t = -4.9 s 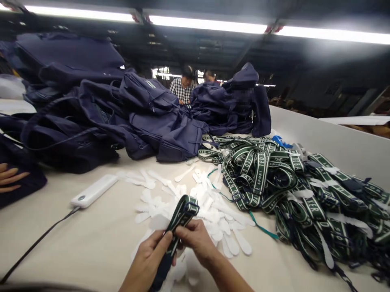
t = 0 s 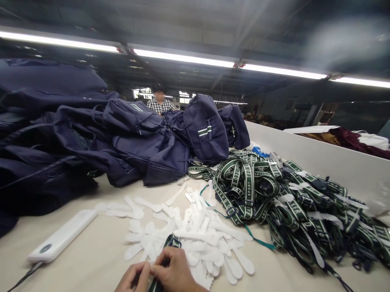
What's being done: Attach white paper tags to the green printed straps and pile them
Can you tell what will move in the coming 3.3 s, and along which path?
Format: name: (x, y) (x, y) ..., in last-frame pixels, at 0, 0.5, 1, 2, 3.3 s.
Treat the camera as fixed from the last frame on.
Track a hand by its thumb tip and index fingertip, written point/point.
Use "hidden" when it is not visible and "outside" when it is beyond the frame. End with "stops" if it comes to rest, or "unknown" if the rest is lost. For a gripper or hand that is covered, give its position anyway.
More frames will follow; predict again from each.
folded green printed strap: (166, 258) (165, 257) (161, 275) (160, 291) outside
white paper tag: hidden hidden (151, 269) (157, 266) (153, 280)
right hand: (152, 271)/(155, 272) (156, 270)/(159, 269) (152, 266)/(148, 264) (161, 260)/(159, 260) (156, 269)/(164, 288)

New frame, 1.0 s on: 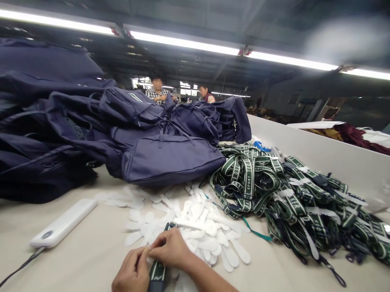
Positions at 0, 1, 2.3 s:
folded green printed strap: (160, 264) (159, 279) (154, 282)
white paper tag: (149, 258) (155, 256) (150, 270)
left hand: (145, 253)/(148, 254) (156, 252)/(153, 255) (140, 270)/(138, 281)
right hand: (151, 256)/(146, 254) (160, 250)/(157, 250) (154, 260)/(162, 277)

